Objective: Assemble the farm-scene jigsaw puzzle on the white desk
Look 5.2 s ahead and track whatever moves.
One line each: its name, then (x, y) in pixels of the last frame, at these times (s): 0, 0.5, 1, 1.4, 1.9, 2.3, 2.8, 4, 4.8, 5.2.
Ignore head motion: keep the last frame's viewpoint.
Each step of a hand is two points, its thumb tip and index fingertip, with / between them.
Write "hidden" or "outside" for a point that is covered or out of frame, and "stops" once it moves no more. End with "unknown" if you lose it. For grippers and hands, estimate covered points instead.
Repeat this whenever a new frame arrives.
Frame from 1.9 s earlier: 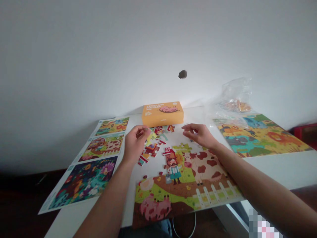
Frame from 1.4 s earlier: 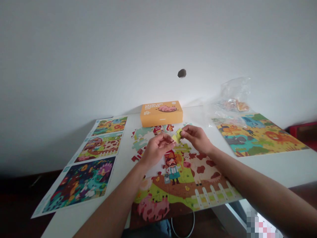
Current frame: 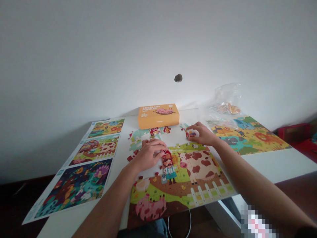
red and white striped puzzle piece: (132, 157) (132, 157) (132, 157) (132, 157) (132, 157) (132, 157) (132, 157) (132, 157) (134, 156) (136, 137)
left hand: (164, 152)/(169, 152) (167, 159)/(169, 154) (167, 159)/(170, 155) (167, 159)/(169, 155) (161, 152)/(164, 149) (139, 139)/(136, 132) (139, 140)/(138, 133) (146, 139)/(149, 136) (143, 159)/(143, 151) (149, 143)/(148, 139)
right hand: (189, 140)/(187, 130) (190, 147)/(184, 130) (190, 153)/(188, 144) (191, 152)/(190, 144) (188, 157)/(191, 152) (183, 147)/(185, 146) (184, 152)/(183, 148) (171, 139)/(169, 134) (171, 139)/(170, 136) (168, 139)/(167, 139)

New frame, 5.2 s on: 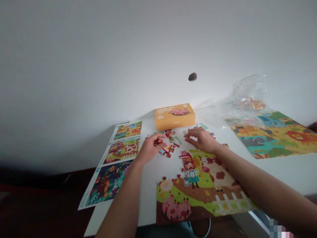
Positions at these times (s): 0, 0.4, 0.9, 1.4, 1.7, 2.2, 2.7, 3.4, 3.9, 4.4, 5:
red and white striped puzzle piece: (161, 142) (180, 146) (184, 137) (184, 138) (185, 136) (186, 135) stops
left hand: (168, 144)/(166, 139) (181, 142)/(178, 133) (173, 146)/(178, 143) (171, 149)/(176, 142) (157, 138)/(160, 136) (167, 157)/(164, 146) (169, 145)/(166, 135) (159, 139)/(157, 134) (158, 141)/(158, 131) (156, 136)/(159, 131) (158, 137)/(161, 133)
right hand: (186, 140)/(185, 139) (182, 148)/(178, 138) (189, 139)/(188, 136) (189, 140)/(187, 137) (190, 136)/(191, 137) (190, 136)/(193, 138) (190, 136)/(195, 138) (189, 136)/(192, 138) (189, 135)/(192, 138) (212, 126)/(216, 127) (202, 136)/(210, 132)

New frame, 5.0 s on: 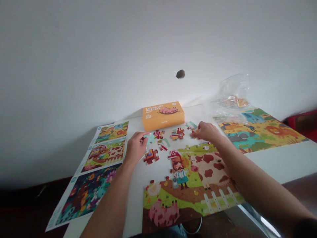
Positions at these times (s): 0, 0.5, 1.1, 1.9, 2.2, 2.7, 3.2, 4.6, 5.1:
red, orange and purple puzzle piece: (151, 157) (153, 157) (167, 155) (159, 154) (159, 151) (156, 147) (157, 148) (159, 151) (158, 152)
left hand: (146, 138)/(149, 133) (156, 147)/(157, 139) (164, 154)/(167, 148) (156, 149)/(162, 146) (155, 148)/(160, 143) (150, 144)/(156, 142) (154, 144)/(158, 142) (162, 160)/(161, 147) (161, 159)/(161, 150)
right hand: (192, 135)/(199, 130) (188, 131)/(191, 127) (172, 151)/(170, 149) (181, 156)/(178, 154) (181, 156)/(178, 155) (180, 157)/(179, 154) (181, 154)/(179, 155) (180, 144)/(178, 146) (179, 144)/(178, 146)

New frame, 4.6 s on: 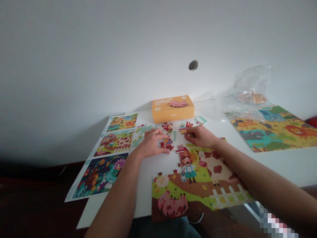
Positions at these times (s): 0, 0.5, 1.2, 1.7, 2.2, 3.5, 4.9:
red and white striped puzzle piece: (186, 128) (186, 128) (186, 128) (185, 128) (187, 128) (198, 128) (196, 128)
red, orange and purple puzzle piece: (167, 143) (167, 144) (164, 149) (164, 151) (159, 151) (157, 154) (157, 154)
left hand: (170, 151)/(169, 140) (169, 150)/(169, 142) (166, 144)/(165, 144) (171, 152)/(171, 135) (165, 152)/(168, 131) (170, 140)/(173, 133) (173, 146)/(174, 135)
right hand: (188, 137)/(187, 139) (188, 138)/(187, 139) (190, 133)/(187, 126) (188, 134)/(183, 127) (193, 131)/(186, 126) (206, 123)/(201, 116) (189, 121)/(190, 123)

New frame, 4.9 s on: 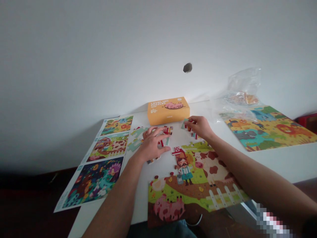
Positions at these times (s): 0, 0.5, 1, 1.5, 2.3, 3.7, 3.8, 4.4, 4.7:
red and white striped puzzle piece: (192, 129) (180, 138) (179, 141) (181, 137) (184, 128) stops
mint puzzle piece with red corner: hidden hidden hidden hidden hidden (146, 132) (146, 132) (156, 125) (176, 133)
left hand: (169, 148)/(171, 137) (170, 147)/(171, 138) (171, 150)/(170, 143) (172, 151)/(175, 141) (170, 149)/(171, 141) (141, 134)/(135, 131) (141, 134)/(137, 132) (155, 130)/(152, 124) (172, 138)/(172, 138)
right hand: (185, 123)/(186, 125) (180, 134)/(179, 129) (180, 138)/(177, 136) (182, 132)/(179, 131) (195, 137)/(197, 131) (187, 128)/(194, 132) (186, 128)/(194, 132) (181, 135)/(182, 135) (179, 137)/(184, 140)

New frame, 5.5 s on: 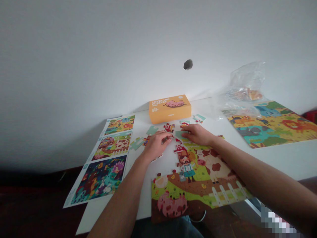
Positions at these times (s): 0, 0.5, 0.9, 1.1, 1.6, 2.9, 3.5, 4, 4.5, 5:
red barn roof puzzle piece: (148, 140) (148, 140) (148, 140) (148, 140) (148, 140) (150, 140) (152, 137) (172, 139) (181, 130) (174, 137)
left hand: (170, 139)/(173, 137) (171, 139)/(175, 138) (167, 136)/(172, 134) (163, 134)/(169, 132) (134, 130)/(135, 130) (155, 137)/(147, 136) (153, 129)/(152, 129) (172, 137)/(171, 130) (164, 153)/(169, 136) (168, 137)/(169, 127)
right hand: (183, 135)/(183, 137) (181, 139)/(181, 137) (182, 142)/(177, 135) (183, 142)/(177, 134) (183, 137)/(179, 129) (186, 126)/(184, 125) (183, 134)/(181, 131) (178, 139)/(175, 134) (182, 129)/(181, 122) (178, 135)/(180, 134)

